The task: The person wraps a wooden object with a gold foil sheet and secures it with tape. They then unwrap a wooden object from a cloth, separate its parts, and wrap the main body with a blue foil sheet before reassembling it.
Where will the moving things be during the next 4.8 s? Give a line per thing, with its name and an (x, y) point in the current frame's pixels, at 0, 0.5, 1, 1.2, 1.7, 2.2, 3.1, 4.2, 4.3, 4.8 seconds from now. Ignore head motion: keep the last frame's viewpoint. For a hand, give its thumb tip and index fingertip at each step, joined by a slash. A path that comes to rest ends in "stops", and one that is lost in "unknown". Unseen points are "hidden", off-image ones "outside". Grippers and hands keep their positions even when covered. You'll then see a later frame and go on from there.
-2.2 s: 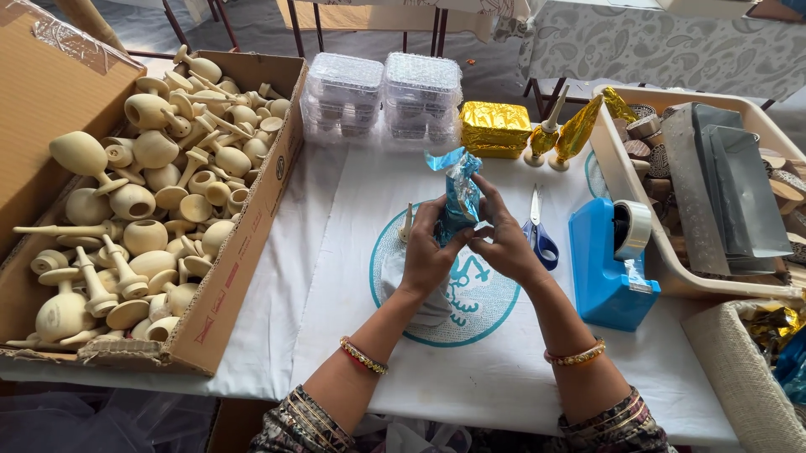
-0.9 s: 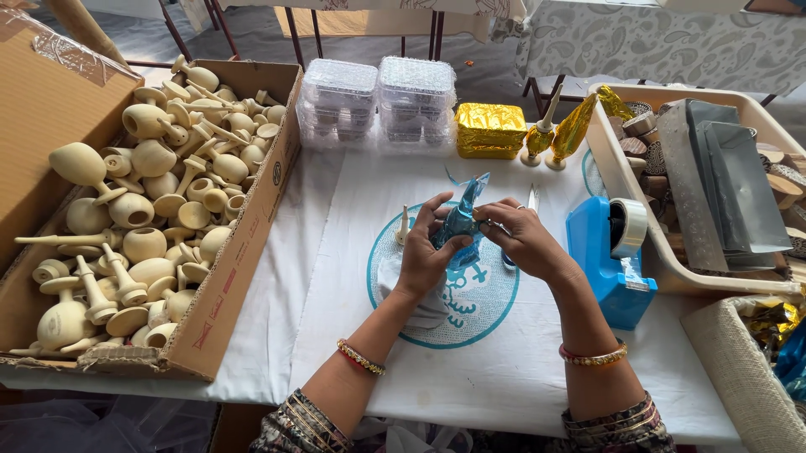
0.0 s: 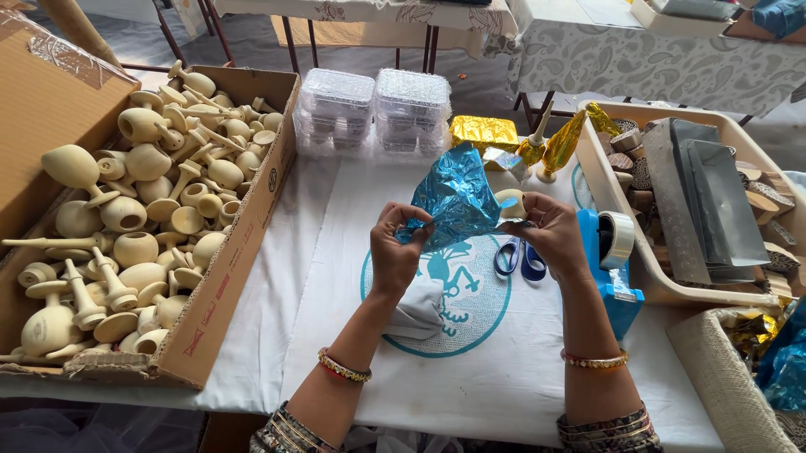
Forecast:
blue and silver foil sheet: (453, 198) (440, 191) (426, 212) (461, 245) (485, 281) (469, 274) (469, 280) (486, 277) (486, 275) (486, 284)
round wooden vase body with foot: (510, 204) (514, 197) (549, 187) (496, 217) (478, 245) (463, 269) (467, 261) hidden hidden hidden
thin wooden spire top: (397, 233) (391, 232) (385, 231) (365, 235) stops
left hand: (433, 229)/(429, 223) (413, 223)/(398, 172) (457, 249)/(487, 227) (491, 299)/(496, 285) (475, 280)/(479, 274) (435, 240)/(416, 214) (417, 219)/(418, 209) (471, 271)/(470, 252) (466, 274)/(469, 258) (470, 274)/(464, 255)
right hand: (502, 226)/(509, 211) (518, 203)/(516, 196) (537, 192)/(560, 187) (489, 228)/(510, 192) (461, 283)/(448, 250) (468, 289)/(449, 264) (470, 280)/(475, 258) (498, 254)/(502, 234) (502, 250)/(507, 236) (488, 251)/(493, 250)

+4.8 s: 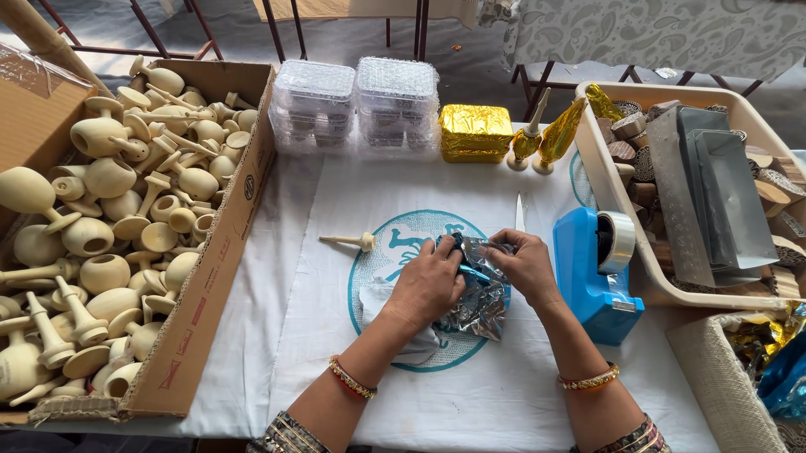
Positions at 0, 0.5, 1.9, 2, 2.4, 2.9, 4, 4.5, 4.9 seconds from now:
blue and silver foil sheet: (479, 287) (473, 265) (457, 253) (456, 254) (457, 254) (459, 256) (449, 248) (442, 246) (456, 246)
left hand: (462, 278)/(455, 258) (467, 270)/(444, 258) (401, 262)/(429, 226) (410, 263)/(435, 234) (428, 285)/(435, 255) (432, 276)/(423, 263) (434, 278)/(452, 223) (394, 235)/(411, 198) (436, 259)/(457, 240)
right hand: (481, 251)/(486, 249) (486, 244)/(490, 227) (464, 274)/(466, 230) (465, 276)/(466, 229) (474, 270)/(473, 221) (474, 286)/(483, 205) (450, 282)/(444, 264) (454, 281)/(446, 253) (462, 277)/(462, 237)

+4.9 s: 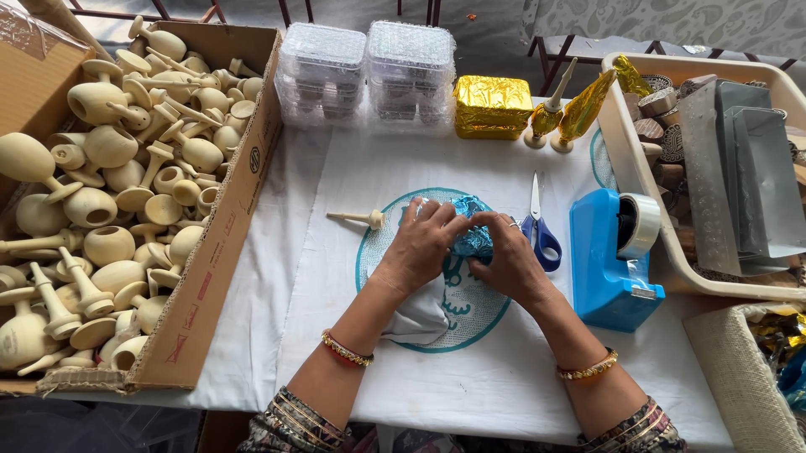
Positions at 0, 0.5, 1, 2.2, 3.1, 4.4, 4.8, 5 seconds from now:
blue and silver foil sheet: (469, 229) (470, 221) (469, 234) (456, 239) (463, 253) (466, 251) (464, 232) (449, 221)
round wooden vase body with foot: (447, 228) (454, 220) (443, 236) (435, 260) (434, 265) hidden hidden hidden
left hand: (447, 242)/(471, 223) (428, 206)/(437, 223) (443, 237)/(440, 224) (451, 247)/(440, 211) (451, 226)/(455, 212) (466, 268)/(450, 196) (451, 245)/(441, 215) (444, 237)/(432, 213)
right hand: (472, 261)/(475, 220) (477, 251)/(491, 210) (468, 264)/(473, 228) (465, 275)/(453, 246) (476, 241)/(466, 226) (464, 254)/(471, 235) (479, 239)/(494, 229) (450, 266)/(450, 242)

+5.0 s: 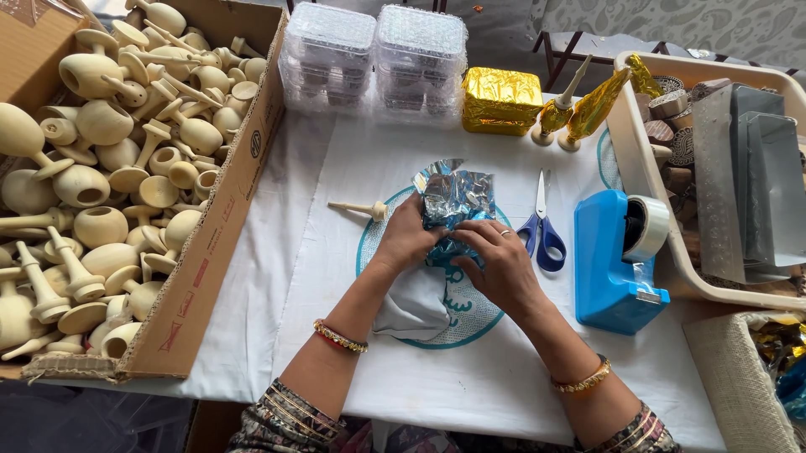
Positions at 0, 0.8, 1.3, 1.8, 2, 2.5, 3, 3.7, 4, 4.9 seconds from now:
blue and silver foil sheet: (453, 214) (453, 224) (456, 219) (454, 222) (457, 225) (460, 218) (459, 220) (460, 235) (463, 229) (478, 239)
left hand: (447, 231)/(436, 206) (441, 202)/(444, 213) (436, 195)/(438, 208) (429, 225)/(404, 207) (435, 248)/(425, 230) (447, 241)/(443, 236) (447, 226)/(440, 196) (457, 227)/(440, 192) (457, 233)/(444, 228) (471, 256)/(467, 239)
right hand: (453, 260)/(455, 235) (459, 270)/(456, 237) (454, 277)/(451, 242) (454, 272)/(451, 234) (458, 272)/(455, 235) (459, 274)/(454, 242) (458, 272)/(453, 240) (462, 281)/(452, 250) (464, 281)/(454, 248) (482, 272)/(478, 213)

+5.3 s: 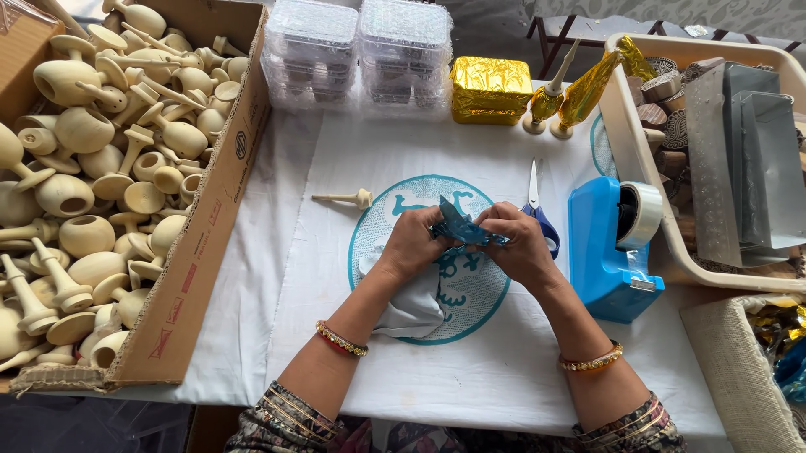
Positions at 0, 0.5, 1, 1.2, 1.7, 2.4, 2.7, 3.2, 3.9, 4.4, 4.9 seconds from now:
left hand: (459, 242)/(454, 232) (451, 245)/(447, 206) (455, 263)/(462, 219) (452, 247)/(461, 222) (455, 222)/(454, 220) (453, 240)/(448, 210) (453, 236)/(446, 212) (446, 236)/(445, 220) (457, 240)/(448, 229) (456, 233)/(452, 226) (457, 248)/(453, 236)
right hand: (469, 248)/(472, 239) (473, 242)/(475, 231) (471, 241)/(475, 238) (473, 230)/(480, 230) (457, 252)/(466, 230) (463, 245)/(460, 223) (463, 246)/(455, 224) (463, 244)/(481, 186) (461, 251)/(466, 203) (465, 240)/(461, 221) (468, 241)/(460, 220)

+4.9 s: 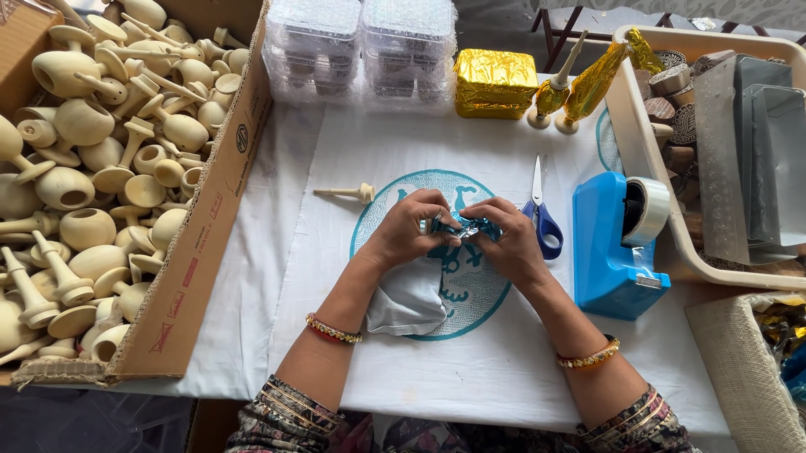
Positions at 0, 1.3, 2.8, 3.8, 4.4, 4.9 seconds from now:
blue and silver foil sheet: (466, 228) (462, 228) (463, 207) (440, 193) (448, 197) (452, 194)
round wooden vase body with foot: hidden (432, 223) hidden (455, 206) (461, 215) (477, 223)
left hand: (459, 243)/(456, 231) (448, 241)/(448, 213) (461, 241)/(462, 181) (473, 223)/(466, 215) (474, 234)/(479, 208) (469, 217)/(474, 194)
right hand: (471, 236)/(463, 215) (459, 244)/(458, 213) (476, 232)/(459, 207) (480, 220)/(479, 215) (482, 221)/(497, 211) (456, 229)/(483, 204)

